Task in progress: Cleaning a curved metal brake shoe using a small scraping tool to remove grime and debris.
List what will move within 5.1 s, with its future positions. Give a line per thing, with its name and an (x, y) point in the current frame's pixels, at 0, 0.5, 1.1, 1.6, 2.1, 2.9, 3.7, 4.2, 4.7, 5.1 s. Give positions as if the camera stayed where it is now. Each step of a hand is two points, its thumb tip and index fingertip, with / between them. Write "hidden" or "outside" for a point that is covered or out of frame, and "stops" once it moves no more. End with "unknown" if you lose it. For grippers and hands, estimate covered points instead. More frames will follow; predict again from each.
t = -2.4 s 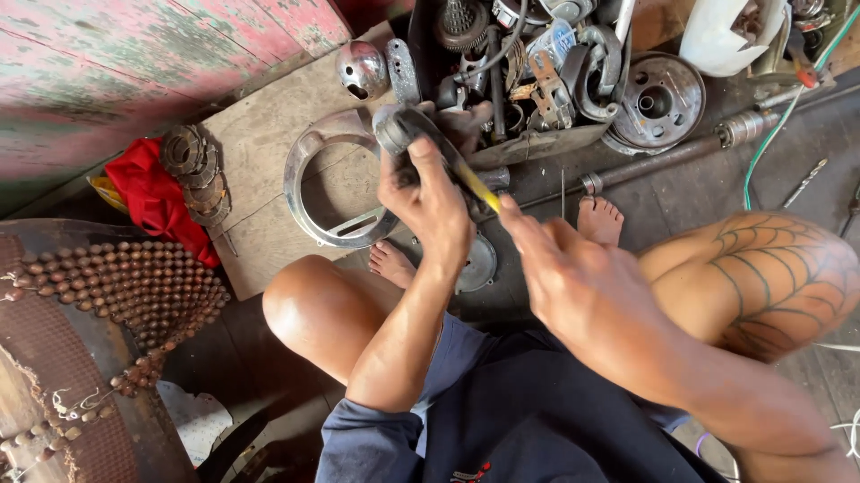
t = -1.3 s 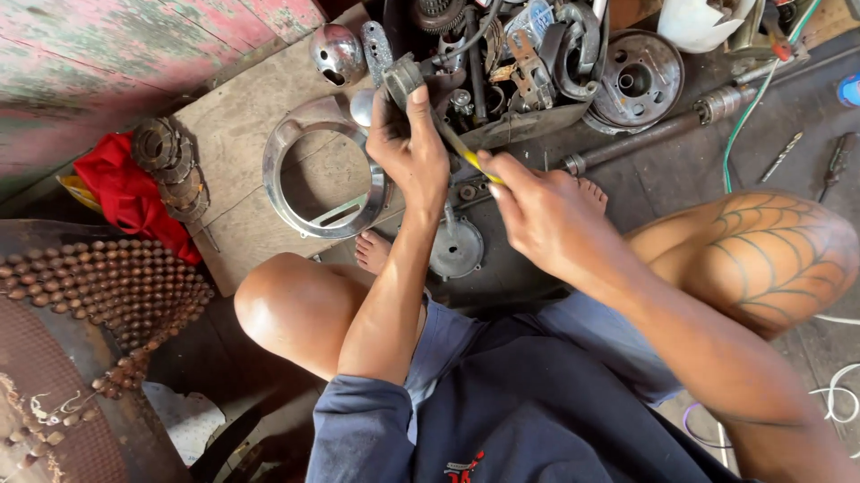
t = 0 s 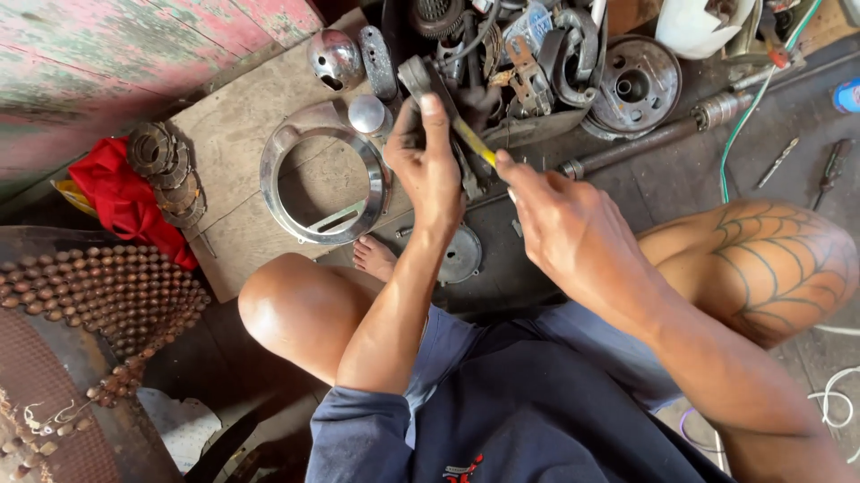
curved metal brake shoe: (438, 113) (447, 113) (457, 91) (511, 134) (495, 153) (452, 136) (450, 149) (463, 141) (447, 147) (437, 135)
yellow-handled wire brush: (481, 148) (489, 151) (531, 210) (652, 127) (665, 117) (512, 178) (512, 198) (515, 192) (517, 201) (518, 212)
left hand: (428, 98)/(449, 117) (443, 111)/(463, 109) (460, 91)/(449, 72) (502, 123)/(524, 107) (463, 151)/(523, 101) (459, 129)/(458, 85) (442, 133)/(437, 101) (462, 128)/(457, 92) (445, 139)/(443, 102) (429, 109)/(422, 72)
right hand: (518, 200)/(498, 163) (517, 195)/(496, 164) (554, 230)/(542, 223) (643, 157)/(656, 123) (691, 158)/(697, 98) (538, 211)/(519, 170) (529, 218)/(505, 188) (528, 214)/(511, 189) (536, 224)/(515, 202) (536, 239)/(514, 206)

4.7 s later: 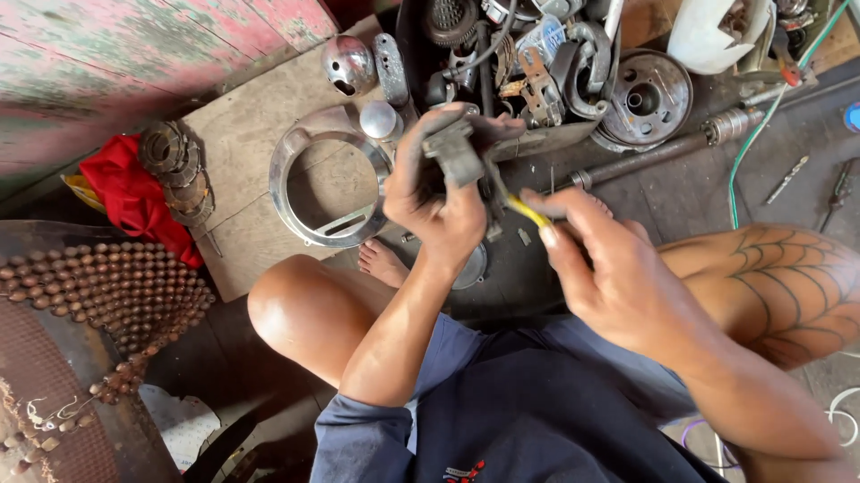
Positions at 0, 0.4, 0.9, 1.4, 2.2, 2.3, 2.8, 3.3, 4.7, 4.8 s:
curved metal brake shoe: (465, 158) (453, 145) (495, 158) (494, 165) (464, 192) (465, 195) (479, 194) (481, 200) (409, 268) (393, 261)
yellow-handled wire brush: (529, 212) (531, 223) (512, 155) (542, 193) (516, 208) (514, 212) (517, 212) (516, 223) (482, 252) (492, 261)
left hand: (464, 150)/(462, 113) (447, 120)/(441, 83) (478, 123)/(497, 128) (484, 123)/(467, 75) (428, 148)/(481, 114) (407, 139)/(479, 122) (402, 139)/(483, 132) (428, 161)/(487, 142) (432, 338)/(431, 219) (403, 332)/(411, 214)
right hand: (548, 236)/(527, 213) (548, 251)/(527, 218) (540, 201)/(522, 170) (558, 220)/(543, 189) (539, 237)/(541, 277) (534, 237)/(540, 281) (545, 224)/(566, 279) (534, 238)/(545, 286) (507, 271)/(511, 320) (518, 286)/(529, 330)

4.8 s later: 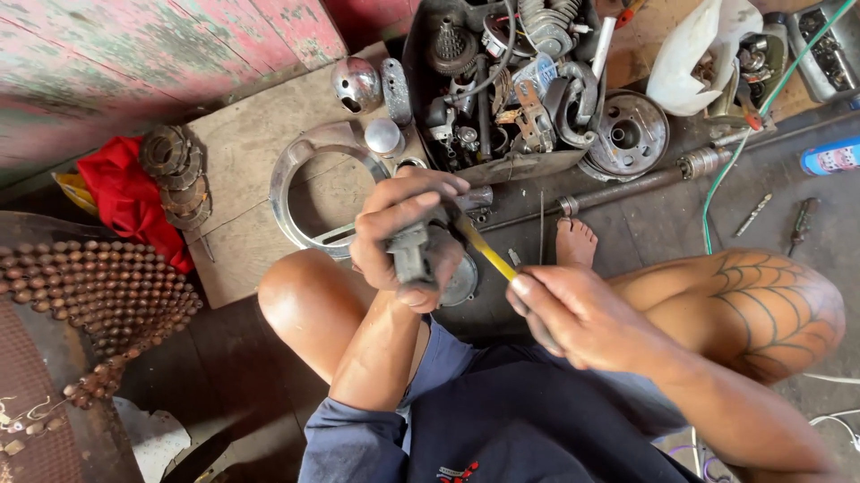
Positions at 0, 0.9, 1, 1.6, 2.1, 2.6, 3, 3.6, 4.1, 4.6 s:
curved metal brake shoe: (417, 244) (429, 223) (438, 218) (483, 215) (486, 206) (454, 213) (485, 174) (572, 188) (510, 150) (521, 130)
yellow-handled wire brush: (497, 260) (527, 274) (518, 257) (526, 239) (521, 230) (572, 213) (574, 183) (720, 117) (620, 206) (594, 183)
left hand: (425, 308)/(433, 205) (383, 271)/(439, 192) (397, 268)/(452, 190) (400, 176)/(486, 160) (436, 141)/(512, 162) (341, 207)/(412, 177) (381, 184)/(431, 144) (537, 207)/(564, 170) (474, 161)/(521, 146) (475, 149)/(528, 134)
right hand: (521, 284)/(530, 326) (549, 293)/(554, 335) (535, 276)/(529, 313) (556, 255)/(577, 307) (548, 242)/(570, 289) (531, 299)/(561, 261) (519, 251)/(552, 229) (651, 189)/(668, 189) (638, 246)/(632, 197) (603, 201)/(606, 168)

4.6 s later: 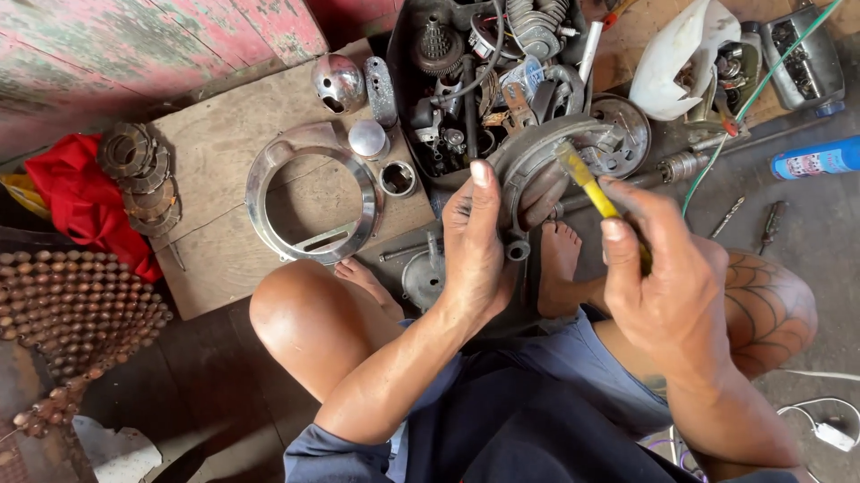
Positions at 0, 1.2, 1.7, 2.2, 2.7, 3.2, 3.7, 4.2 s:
curved metal brake shoe: (527, 148) (523, 166) (482, 134) (501, 156) (516, 166) (521, 170) stops
yellow-handled wire brush: (602, 204) (548, 257) (527, 251) (516, 246) (542, 219) (578, 211) (537, 243) (546, 246)
left hand: (480, 167)/(533, 150) (493, 182)/(515, 180) (425, 164)/(477, 139) (462, 167)/(507, 165) (475, 181)/(509, 195) (489, 184)/(498, 232) (488, 183)/(522, 198) (491, 177)/(539, 172)
right hand: (613, 224)/(614, 187) (576, 272)/(559, 262) (551, 266)/(537, 224) (543, 267)/(533, 253) (564, 250)/(559, 238) (592, 230)/(594, 225) (557, 272)/(558, 261) (571, 266)/(572, 268)

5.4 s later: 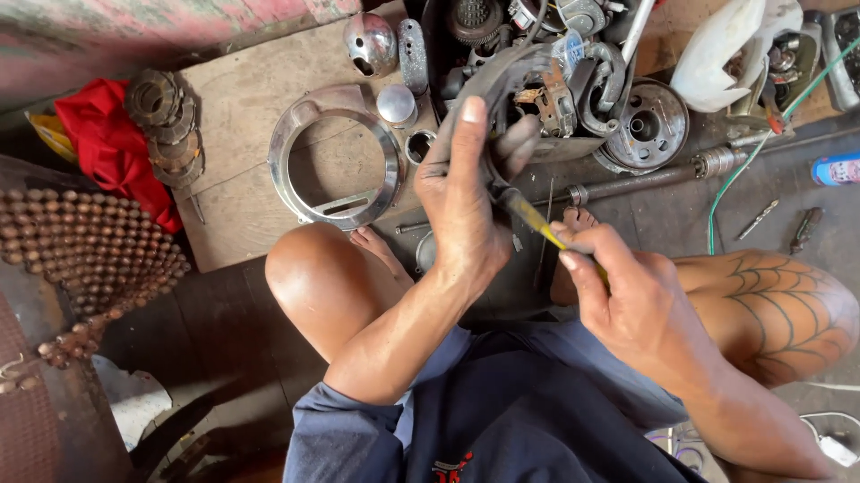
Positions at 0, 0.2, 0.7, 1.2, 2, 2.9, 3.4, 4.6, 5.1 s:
curved metal brake shoe: (492, 86) (489, 83) (496, 89) (529, 83) (559, 134) (554, 119) (561, 138) (535, 100) (541, 112)
left hand: (472, 109)/(484, 84) (462, 106)/(478, 94) (472, 116)/(487, 98) (504, 115)/(528, 84) (555, 164)/(549, 112) (540, 149)/(548, 95) (547, 174)/(545, 114) (511, 149)/(502, 85) (520, 155)/(510, 95)
right hand: (570, 260)/(569, 245) (558, 266)/(556, 249) (567, 261)/(563, 246) (554, 247)/(558, 239) (579, 275)/(572, 266) (589, 270)/(576, 249) (592, 267)/(587, 260) (583, 267)/(575, 245) (567, 277)/(559, 260)

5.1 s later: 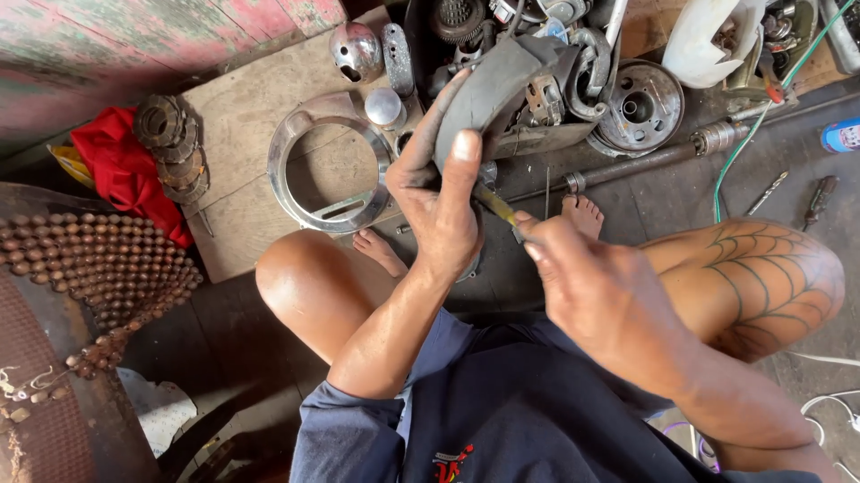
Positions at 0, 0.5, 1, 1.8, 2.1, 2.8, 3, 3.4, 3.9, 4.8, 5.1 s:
curved metal brake shoe: (486, 94) (489, 96) (483, 90) (485, 92) (500, 95) (501, 97) (489, 89) (477, 89) (465, 74) (464, 72) (457, 75)
yellow-handled wire brush: (511, 217) (520, 231) (539, 221) (502, 231) (506, 219) (524, 227) (516, 230) (498, 226) (509, 208) (517, 204) (505, 210)
left hand: (467, 136)/(460, 81) (464, 143)/(460, 84) (450, 149)/(451, 82) (456, 135)/(459, 79) (472, 137)/(473, 81) (478, 136)/(479, 81) (464, 129)/(463, 77) (457, 121)/(457, 72) (445, 102)/(432, 60) (445, 91)/(436, 54) (436, 96)/(429, 60)
right hand: (537, 256)/(528, 239) (541, 245)/(534, 244) (563, 239)/(552, 225) (530, 269)/(516, 248) (541, 261)/(529, 241) (550, 251)/(548, 248) (542, 257)/(538, 246) (528, 262)/(509, 240) (526, 235)/(521, 229) (528, 229)/(519, 215) (515, 236)/(510, 228)

